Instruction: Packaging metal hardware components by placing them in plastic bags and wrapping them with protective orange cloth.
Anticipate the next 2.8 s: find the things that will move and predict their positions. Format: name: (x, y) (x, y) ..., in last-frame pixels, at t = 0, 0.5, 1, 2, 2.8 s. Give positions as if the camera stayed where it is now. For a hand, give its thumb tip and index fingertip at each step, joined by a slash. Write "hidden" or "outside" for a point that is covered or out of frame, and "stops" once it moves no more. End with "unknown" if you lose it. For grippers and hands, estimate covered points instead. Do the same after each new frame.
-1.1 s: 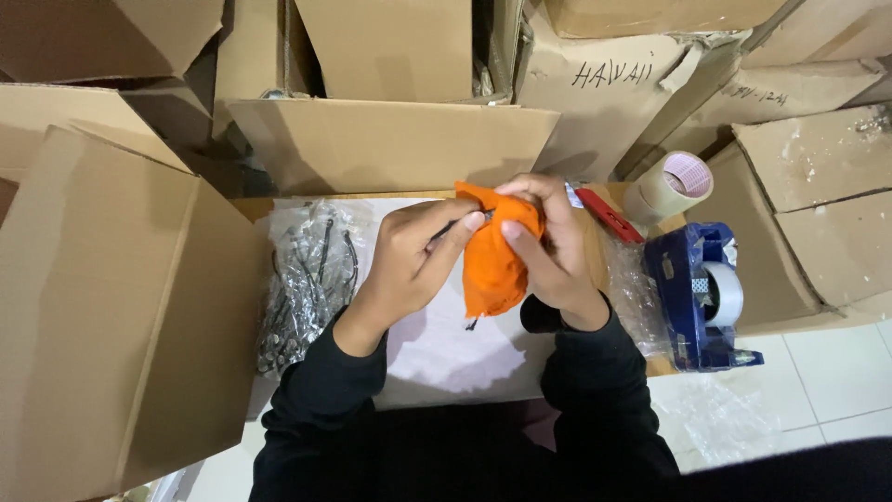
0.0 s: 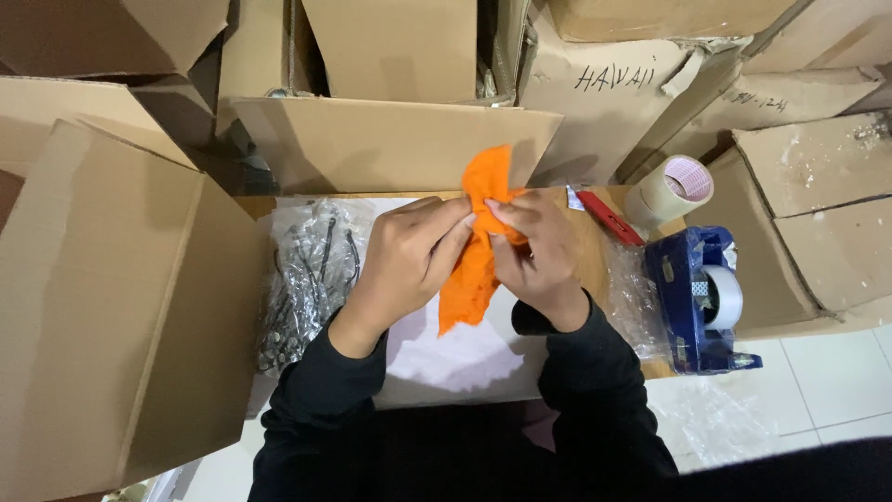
orange cloth: (482, 240) (507, 264) (497, 242) (499, 273) (486, 268)
black-framed eyeglasses: hidden (472, 254) (471, 234) (463, 273) (454, 245)
left hand: (469, 216)/(478, 225) (474, 215)/(493, 207) (490, 225)/(495, 205) (481, 215)/(494, 214) (467, 210)/(474, 203)
right hand: (488, 216)/(487, 199) (546, 183)/(526, 173) (508, 214)/(511, 192) (496, 207)/(485, 224) (482, 223)/(476, 235)

